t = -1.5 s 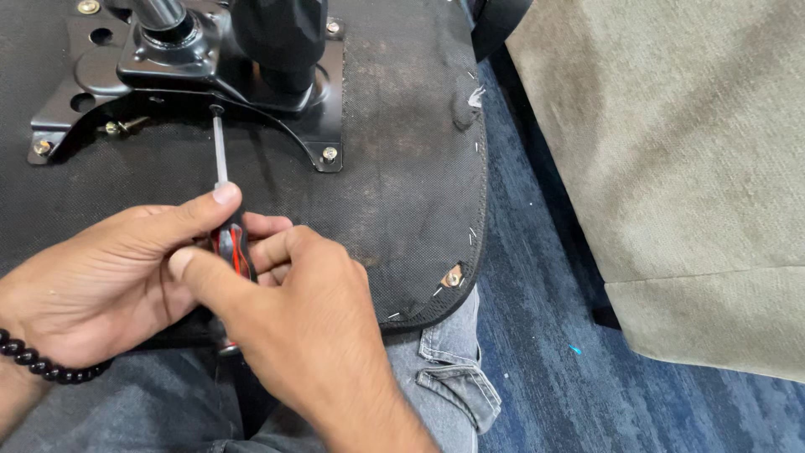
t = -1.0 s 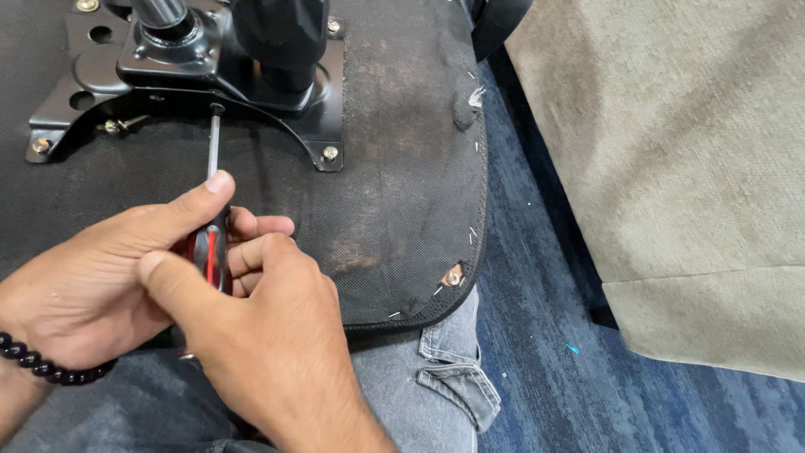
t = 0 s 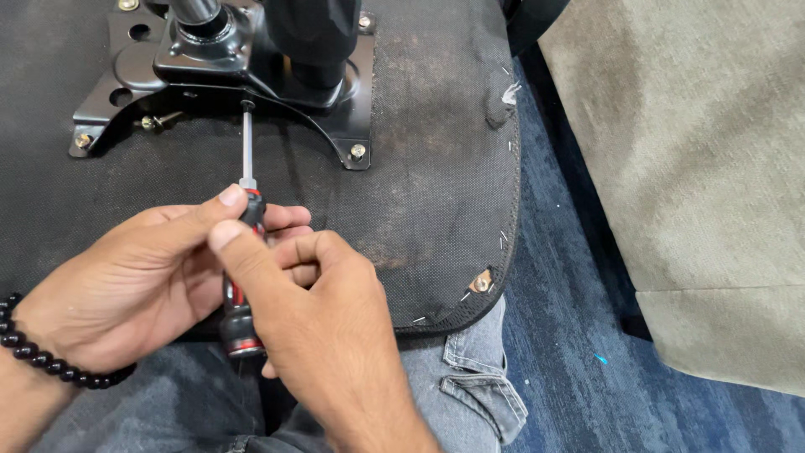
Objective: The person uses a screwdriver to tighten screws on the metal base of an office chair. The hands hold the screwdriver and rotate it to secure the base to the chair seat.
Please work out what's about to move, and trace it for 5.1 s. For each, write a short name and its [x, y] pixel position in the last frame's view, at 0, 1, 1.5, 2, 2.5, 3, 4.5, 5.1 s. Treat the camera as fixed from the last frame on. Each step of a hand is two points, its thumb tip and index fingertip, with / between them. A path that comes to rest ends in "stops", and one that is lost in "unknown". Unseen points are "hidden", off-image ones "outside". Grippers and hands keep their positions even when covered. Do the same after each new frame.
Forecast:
red and black screwdriver: [249, 220] [245, 221] [261, 225] [235, 224] [226, 222] [250, 219] [217, 233] [251, 227]
left hand: [223, 195]/[279, 226] [231, 186]/[283, 232] [235, 190]/[286, 236] [218, 175]/[289, 232] [224, 161]/[285, 240] [226, 185]/[271, 219] [219, 175]/[294, 234] [231, 176]/[265, 236]
right hand: [233, 236]/[252, 276] [246, 230]/[253, 265] [243, 239]/[272, 277] [219, 255]/[273, 302] [222, 233]/[232, 298] [238, 236]/[255, 288] [206, 227]/[190, 285] [277, 214]/[208, 271]

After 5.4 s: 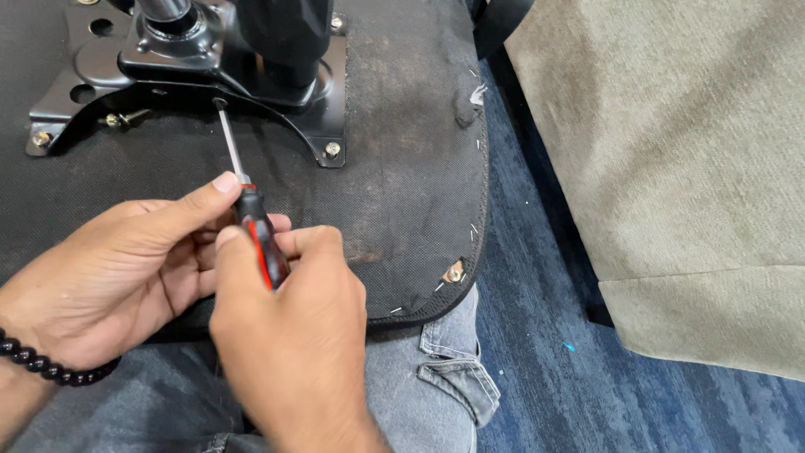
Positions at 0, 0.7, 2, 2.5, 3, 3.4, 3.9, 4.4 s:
red and black screwdriver: [255, 224] [202, 236] [197, 233] [206, 238] [218, 234] [211, 235] [200, 227] [186, 225]
left hand: [211, 185]/[250, 228] [222, 185]/[218, 246] [221, 171]/[233, 217] [227, 185]/[225, 222] [229, 187]/[228, 221] [227, 185]/[229, 226] [193, 173]/[201, 245] [128, 185]/[161, 251]
right hand: [236, 221]/[273, 248] [223, 225]/[169, 287] [170, 255]/[203, 284] [152, 262]/[199, 291] [184, 231]/[198, 264] [245, 229]/[172, 265] [236, 209]/[143, 270] [226, 190]/[139, 279]

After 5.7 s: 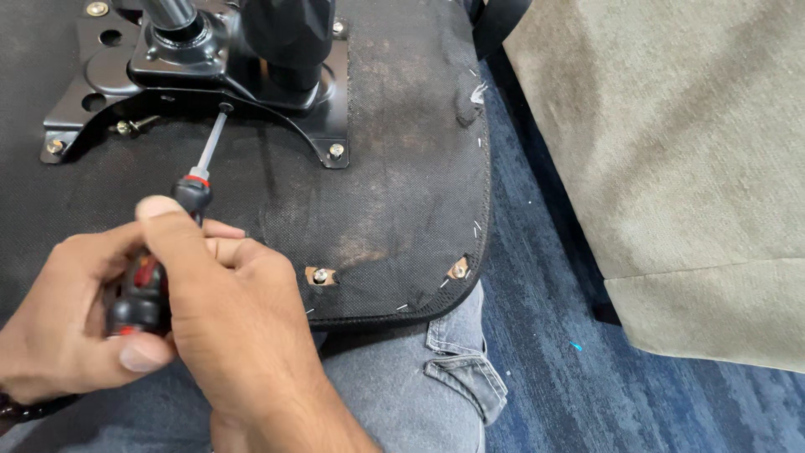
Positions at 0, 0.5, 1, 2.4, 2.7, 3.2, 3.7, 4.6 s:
red and black screwdriver: [182, 211] [185, 219] [197, 241] [207, 229] [216, 224] [217, 227] [201, 225] [224, 232]
left hand: [173, 351]/[211, 245] [194, 331]/[200, 246] [196, 353]/[202, 244] [216, 363]/[224, 245] [218, 356]/[214, 259] [227, 361]/[223, 259] [211, 364]/[210, 278] [218, 352]/[224, 268]
right hand: [161, 202]/[154, 283] [160, 222]/[160, 298] [196, 253]/[157, 280] [211, 231]/[191, 291] [211, 245]/[237, 281] [216, 238]/[226, 285] [205, 213]/[197, 288] [233, 199]/[195, 256]

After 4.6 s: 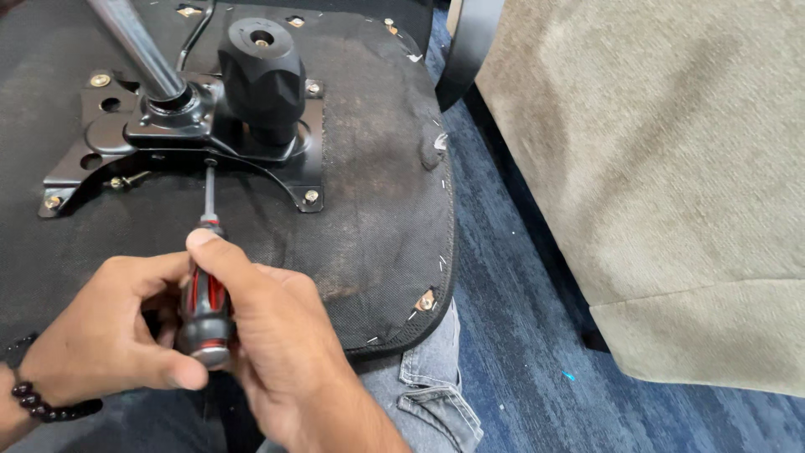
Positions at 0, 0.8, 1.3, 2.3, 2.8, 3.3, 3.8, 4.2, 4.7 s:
red and black screwdriver: [208, 264] [141, 269] [157, 267] [176, 264] [199, 269] [199, 279] [212, 264] [223, 266] [226, 263]
left hand: [203, 375]/[214, 299] [194, 347]/[173, 306] [220, 349]/[231, 251] [175, 370]/[195, 303] [214, 380]/[218, 301] [212, 375]/[222, 291] [224, 381]/[238, 283] [233, 390]/[233, 304] [239, 377]/[227, 308]
right hand: [207, 234]/[176, 284] [142, 222]/[133, 290] [175, 229]/[161, 283] [190, 225]/[179, 291] [199, 235]/[201, 305] [182, 243]/[202, 300] [226, 234]/[198, 288] [236, 236]/[188, 292] [241, 229]/[248, 294]

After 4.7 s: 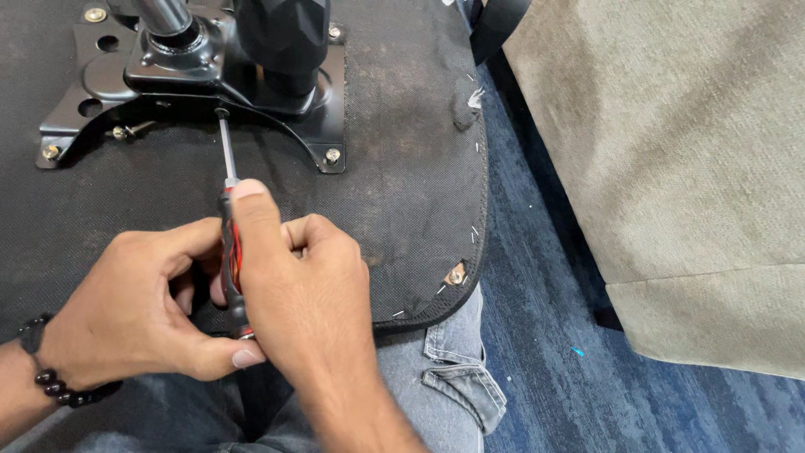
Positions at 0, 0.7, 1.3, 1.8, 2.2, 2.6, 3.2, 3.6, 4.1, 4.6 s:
red and black screwdriver: [231, 229] [212, 258] [193, 245] [183, 260] [183, 237] [188, 246] [214, 229] [213, 237] [216, 240] [223, 232]
left hand: [247, 351]/[231, 278] [202, 228]/[247, 241] [188, 165]/[221, 218] [200, 161]/[231, 212] [199, 164]/[225, 204] [197, 170]/[232, 202] [224, 182]/[236, 215] [230, 173]/[239, 212] [234, 181]/[238, 217] [235, 182]/[232, 217]
right hand: [252, 192]/[258, 265] [224, 173]/[198, 278] [202, 206]/[157, 270] [166, 210]/[180, 286] [132, 249]/[177, 303] [186, 222]/[157, 267] [194, 256]/[209, 319] [193, 258]/[233, 294] [174, 280]/[247, 287] [200, 250]/[243, 254]

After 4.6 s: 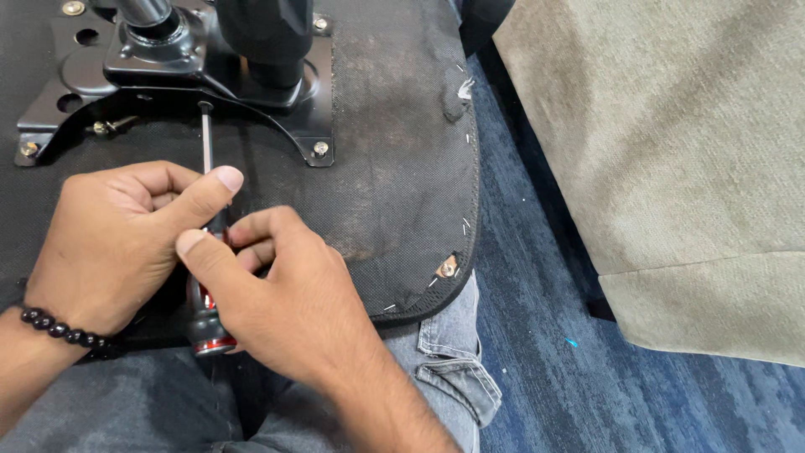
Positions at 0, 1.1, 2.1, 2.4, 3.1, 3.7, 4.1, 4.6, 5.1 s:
red and black screwdriver: [214, 229] [226, 231] [230, 235] [219, 238] [229, 222] [238, 241] [223, 235] [206, 238] [218, 236]
left hand: [225, 179]/[224, 214] [225, 181]/[234, 218] [218, 187]/[214, 241] [220, 182]/[227, 242] [225, 178]/[221, 236] [222, 187]/[217, 241] [215, 194]/[228, 244] [204, 178]/[214, 242] [215, 186]/[218, 245]
right hand: [190, 247]/[235, 251] [250, 200]/[193, 260] [198, 240]/[236, 277] [235, 210]/[184, 277] [201, 228]/[203, 288] [200, 236]/[242, 275] [247, 207]/[181, 282] [224, 207]/[174, 272] [192, 246]/[233, 283]

